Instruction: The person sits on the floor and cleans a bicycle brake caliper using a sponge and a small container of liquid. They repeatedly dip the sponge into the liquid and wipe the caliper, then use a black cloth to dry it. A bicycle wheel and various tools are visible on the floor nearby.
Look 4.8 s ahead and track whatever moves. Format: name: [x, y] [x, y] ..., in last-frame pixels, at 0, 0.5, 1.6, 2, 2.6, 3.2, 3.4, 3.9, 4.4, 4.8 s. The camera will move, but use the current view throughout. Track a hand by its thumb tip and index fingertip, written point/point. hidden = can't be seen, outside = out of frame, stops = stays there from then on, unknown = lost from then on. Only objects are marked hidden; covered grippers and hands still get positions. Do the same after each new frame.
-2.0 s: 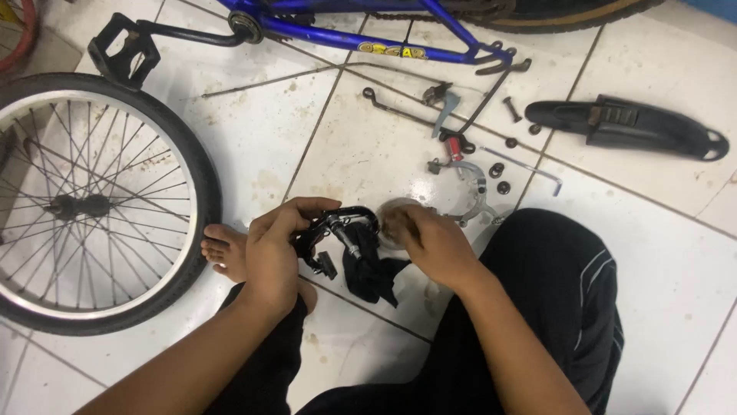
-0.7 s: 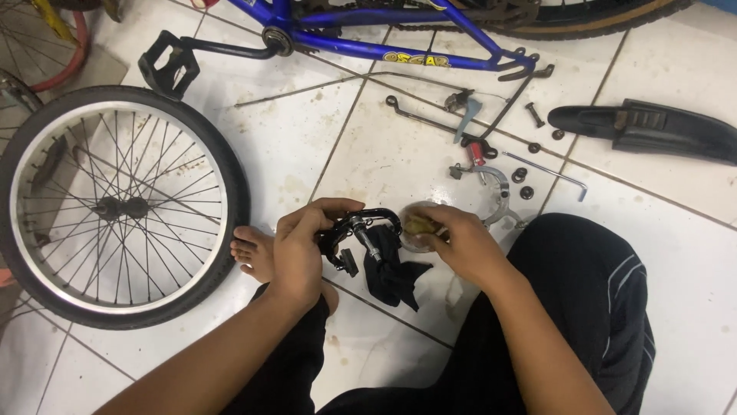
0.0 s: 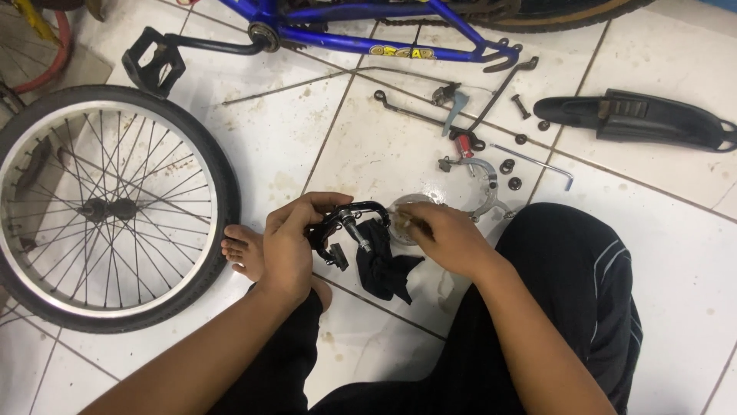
small yellow sponge: [405, 221] [411, 219] [415, 221] [404, 219] [396, 208] [383, 214] [364, 220] [363, 218] [362, 218] [366, 225]
right hand: [411, 226]/[401, 207] [420, 221]/[402, 213] [424, 223]/[405, 212] [414, 213]/[395, 208] [408, 212]/[401, 200] [403, 217]/[393, 208] [389, 222]/[369, 218] [381, 226]/[362, 221] [382, 223]/[367, 215] [376, 228]/[370, 214]

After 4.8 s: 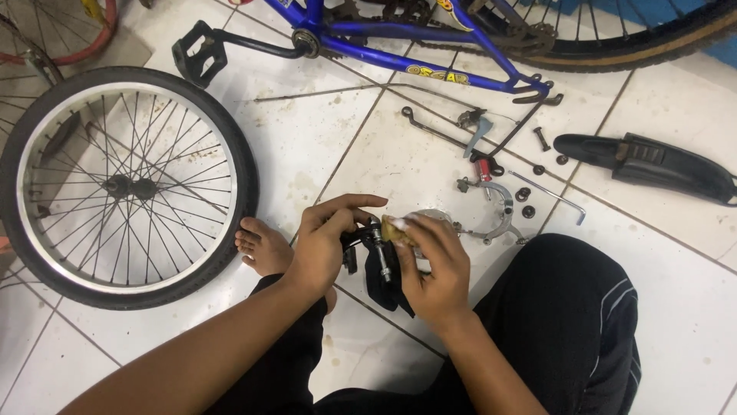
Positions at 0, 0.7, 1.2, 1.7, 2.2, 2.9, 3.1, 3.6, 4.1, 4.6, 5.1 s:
black bicycle brake caliper: [370, 234] [368, 234] [367, 231] [361, 220] [359, 229] [353, 216] [353, 216] [357, 215] [363, 230] [365, 236] [368, 234]
small yellow sponge: [394, 231] [414, 234] [406, 230] [413, 221] [384, 220] [388, 240] [402, 223] [392, 231] [393, 240] [381, 257] [403, 238]
left hand: [355, 227]/[383, 203] [344, 223]/[375, 195] [345, 220]/[374, 194] [342, 214]/[369, 191] [348, 215]/[373, 197] [327, 210]/[351, 189] [331, 209]/[355, 188] [336, 206]/[361, 187] [356, 215]/[381, 206] stops
right hand: [402, 234]/[400, 220] [420, 233]/[415, 223] [406, 231]/[408, 217] [419, 228]/[421, 211] [401, 227]/[391, 212] [402, 239]/[391, 230] [412, 228]/[408, 213] [400, 238]/[398, 223] [407, 233]/[390, 222] [394, 253]/[377, 246] [417, 242]/[408, 223]

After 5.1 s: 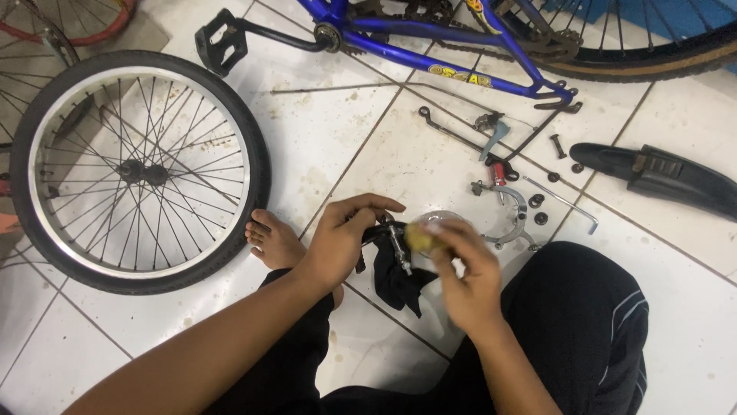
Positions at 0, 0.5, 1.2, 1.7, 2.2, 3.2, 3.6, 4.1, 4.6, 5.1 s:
black bicycle brake caliper: [385, 233] [386, 230] [383, 223] [386, 221] [386, 236] [389, 232] [389, 220] [389, 207] [389, 212] [391, 217]
small yellow sponge: [420, 240] [417, 244] [399, 240] [419, 239] [411, 243] [417, 247] [414, 243] [433, 229] [417, 231] [399, 241]
left hand: [371, 217]/[400, 207] [370, 218]/[400, 206] [377, 223]/[406, 209] [371, 207]/[388, 187] [380, 224]/[401, 200] [379, 225]/[404, 204] [372, 215]/[394, 192] [370, 216]/[394, 191] [370, 216]/[395, 193] [378, 195]/[394, 181]
right hand: [434, 245]/[427, 225] [432, 244]/[419, 229] [416, 240]/[405, 225] [436, 243]/[426, 224] [427, 246]/[421, 229] [427, 244]/[419, 229] [415, 249]/[415, 225] [432, 246]/[437, 224] [415, 246]/[417, 220] [402, 253]/[402, 245]

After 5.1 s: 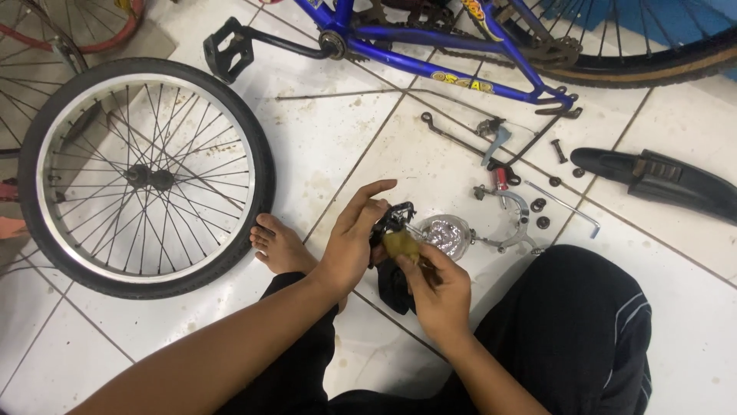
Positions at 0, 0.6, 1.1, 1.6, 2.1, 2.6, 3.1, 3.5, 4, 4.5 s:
black bicycle brake caliper: [393, 220] [392, 209] [392, 205] [393, 209] [389, 211] [393, 209] [388, 204] [379, 202] [372, 196] [373, 208]
small yellow sponge: [401, 244] [389, 242] [377, 240] [378, 248] [383, 237] [383, 227] [376, 242] [380, 245] [381, 239] [396, 242]
left hand: [379, 199]/[396, 185] [374, 195]/[365, 162] [357, 190]/[365, 153] [352, 184]/[377, 159] [354, 187]/[377, 167] [355, 184]/[382, 166] [344, 175]/[370, 162] [328, 169]/[363, 156] [316, 170]/[353, 160] [325, 165]/[375, 181]
right hand: [404, 257]/[404, 249] [386, 274]/[381, 253] [380, 266]/[378, 253] [382, 254]/[378, 247] [401, 241]/[394, 237] [393, 241]/[384, 237] [385, 253]/[376, 250] [391, 255]/[383, 248] [393, 250]/[386, 243] [407, 243]/[401, 228]

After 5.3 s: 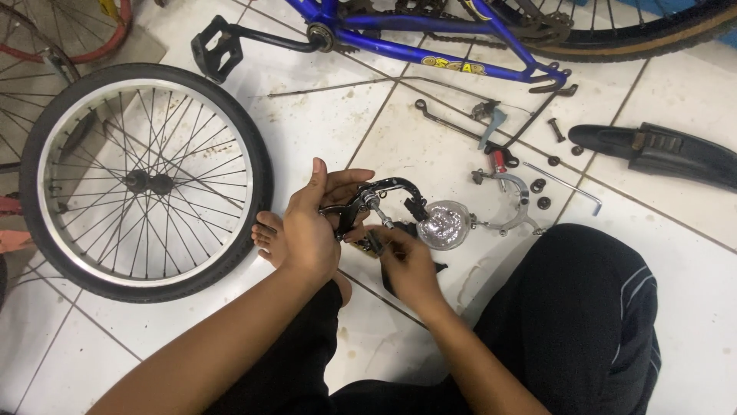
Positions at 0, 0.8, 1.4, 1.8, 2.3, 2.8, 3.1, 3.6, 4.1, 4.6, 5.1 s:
small yellow sponge: [374, 242] [382, 235] [392, 226] [381, 235] [394, 224] [381, 235] [382, 234] [400, 224] [395, 232] [384, 238] [387, 239]
left hand: [311, 158]/[366, 175] [323, 166]/[369, 182] [322, 165]/[366, 183] [334, 172]/[372, 190] [332, 169]/[370, 188] [332, 170]/[372, 189] [332, 170]/[370, 190] [334, 169]/[374, 189] [330, 174]/[367, 189] [337, 170]/[375, 188] [341, 168]/[378, 189]
right hand: [378, 248]/[369, 234] [384, 239]/[378, 227] [398, 228]/[389, 235] [390, 231]/[385, 241] [407, 226]/[398, 232] [391, 223]/[386, 249] [387, 227]/[386, 227] [411, 215]/[402, 231] [404, 230]/[395, 243] [397, 240]/[390, 230] [402, 236]/[390, 232]

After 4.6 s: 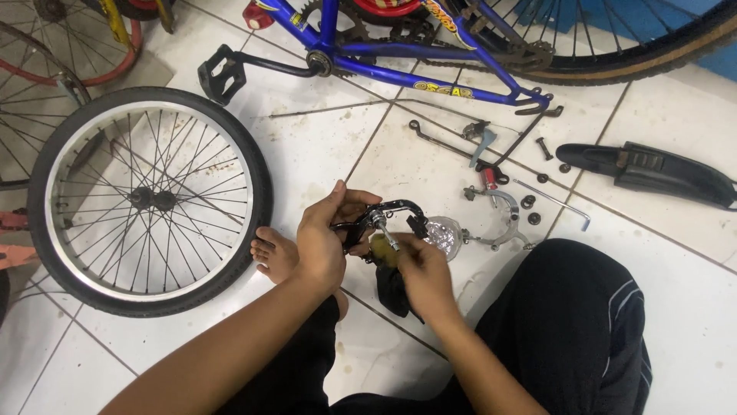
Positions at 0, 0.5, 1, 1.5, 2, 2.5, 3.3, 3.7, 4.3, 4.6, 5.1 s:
black bicycle brake caliper: [377, 218] [379, 218] [381, 221] [379, 218] [376, 219] [375, 223] [374, 204] [376, 210] [401, 219] [410, 224] [426, 244]
small yellow sponge: [383, 249] [386, 250] [384, 247] [383, 249] [382, 258] [378, 263] [389, 245] [389, 236] [426, 235] [429, 234] [435, 232]
left hand: [339, 183]/[374, 200] [343, 182]/[377, 201] [343, 185]/[377, 203] [341, 182]/[375, 199] [337, 183]/[372, 198] [339, 187]/[372, 206] [347, 177]/[375, 179] [365, 176]/[383, 174] [397, 225]/[385, 179] [403, 233]/[402, 197] [420, 256]/[412, 236]
right hand: [396, 251]/[389, 242] [400, 248]/[389, 243] [392, 242]/[391, 250] [393, 250]/[393, 244] [375, 255]/[375, 249] [371, 268]/[374, 257] [378, 252]/[386, 232] [382, 246]/[389, 234] [418, 244]/[401, 254] [424, 254]/[404, 257] [436, 248]/[421, 239]

